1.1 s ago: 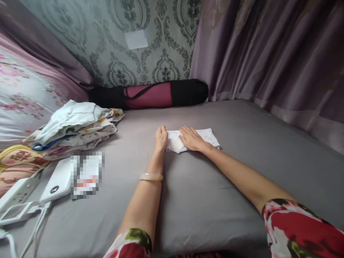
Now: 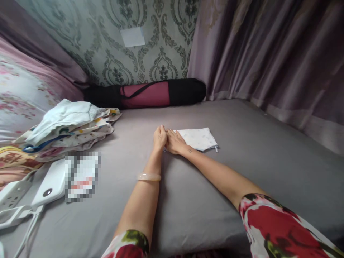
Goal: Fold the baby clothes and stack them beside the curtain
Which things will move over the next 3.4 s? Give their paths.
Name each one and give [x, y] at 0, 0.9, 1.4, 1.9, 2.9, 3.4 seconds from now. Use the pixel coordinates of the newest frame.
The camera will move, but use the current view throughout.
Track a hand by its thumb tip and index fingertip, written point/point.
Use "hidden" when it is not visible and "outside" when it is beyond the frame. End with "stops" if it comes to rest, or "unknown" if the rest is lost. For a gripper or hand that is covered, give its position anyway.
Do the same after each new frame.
white baby vest with blue trim: [191, 139] [188, 140] [185, 140] [208, 133] [283, 138] [277, 137]
left hand: [162, 126]/[167, 128] [168, 135]/[164, 141] [169, 138]/[165, 141] unknown
right hand: [164, 139]/[165, 132] [209, 134]/[214, 140] [208, 141]/[207, 134] [234, 135]/[228, 125] [319, 136]/[305, 128] [309, 139]/[299, 134]

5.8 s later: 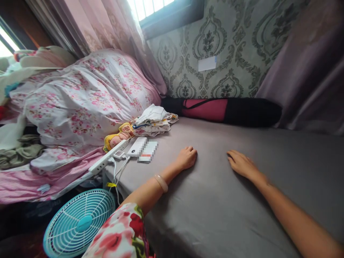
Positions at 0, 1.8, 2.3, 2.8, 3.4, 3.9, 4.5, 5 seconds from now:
white long-sleeved baby shirt: [152, 113] [155, 112] [160, 108] [187, 122] [216, 137] [238, 147] [247, 157] [242, 155]
left hand: [196, 155]/[198, 156] [146, 112]/[147, 113] [156, 102]/[155, 102] [180, 92]/[177, 92] [225, 113]/[224, 112] [238, 127]/[229, 132] [256, 143]/[255, 140] [250, 135]/[255, 139]
right hand: [232, 155]/[234, 151] [212, 153]/[214, 148] [212, 154]/[214, 148] [213, 154]/[213, 148] [226, 138]/[220, 135] [264, 127]/[259, 129] [270, 151]/[264, 147] [254, 141]/[256, 150]

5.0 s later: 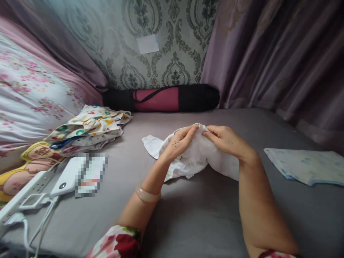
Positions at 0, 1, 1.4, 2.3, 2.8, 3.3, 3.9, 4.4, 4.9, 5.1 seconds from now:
white long-sleeved baby shirt: [193, 154] [192, 151] [189, 148] [187, 127] [188, 131] [190, 142] [187, 139] [188, 151] [187, 118] [185, 132]
left hand: [198, 128]/[203, 130] [175, 139]/[173, 140] [167, 123]/[166, 126] [155, 105]/[154, 106] [157, 95]/[157, 96] [158, 97]/[156, 99] [156, 97]/[156, 99] [159, 103]/[159, 105] [148, 88]/[151, 89] [122, 83]/[128, 78]
right hand: [202, 132]/[205, 140] [207, 127]/[211, 136] [206, 128]/[208, 135] [219, 106]/[221, 109] [221, 97]/[218, 102] [218, 94]/[217, 97] [216, 95]/[216, 97] [223, 101]/[216, 106] [231, 79]/[224, 84] [253, 78]/[238, 82]

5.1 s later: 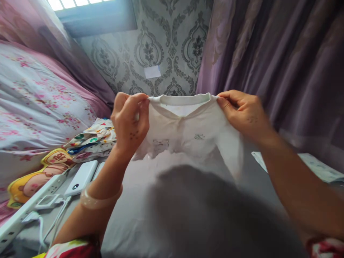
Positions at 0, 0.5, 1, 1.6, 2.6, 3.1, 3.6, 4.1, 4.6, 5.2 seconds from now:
white long-sleeved baby shirt: [182, 130] [186, 181] [185, 174] [182, 163] [181, 164] [183, 161] [183, 161] [182, 159] [180, 159] [179, 160]
left hand: [147, 103]/[149, 100] [167, 143]/[166, 145] [169, 142]/[167, 144] [168, 136]/[168, 138] [169, 136]/[167, 137] [168, 137]/[169, 137] [188, 143]/[191, 141] [195, 144]/[198, 141] [192, 144]/[197, 140] [200, 145]/[197, 140]
right hand: [217, 99]/[212, 101] [199, 141]/[198, 144] [195, 143]/[196, 145] [192, 136]/[191, 137] [188, 135]/[188, 137] [210, 136]/[208, 137] [209, 145]/[210, 147] [208, 142]/[211, 144] [227, 143]/[229, 144] [235, 143]/[235, 142]

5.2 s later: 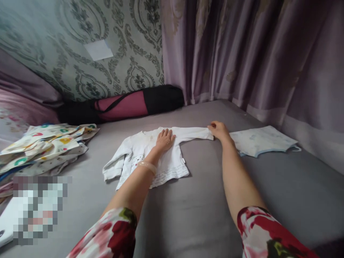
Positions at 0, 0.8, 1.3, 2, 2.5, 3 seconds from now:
left hand: [174, 136]/[171, 131] [174, 136]/[171, 131] [176, 136]/[171, 131] [187, 139]/[185, 134] [177, 135]/[171, 129] [170, 139]/[167, 132]
right hand: [209, 127]/[209, 125] [209, 125]/[209, 126] [213, 129]/[213, 130] [208, 125]/[205, 123] [185, 134]/[186, 129] [197, 131]/[199, 127]

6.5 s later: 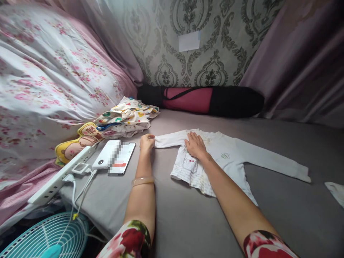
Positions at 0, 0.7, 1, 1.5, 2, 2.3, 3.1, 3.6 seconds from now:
white long-sleeved baby shirt: [214, 161] [214, 161] [215, 161] [215, 161] [212, 161] [210, 160] [205, 160] [205, 160]
left hand: [153, 140]/[154, 137] [148, 138]/[147, 133] [148, 137]/[144, 137] [146, 135]/[146, 135] [148, 134]/[145, 133] [173, 133]/[173, 129] [185, 139]/[185, 135] [185, 141]/[186, 138]

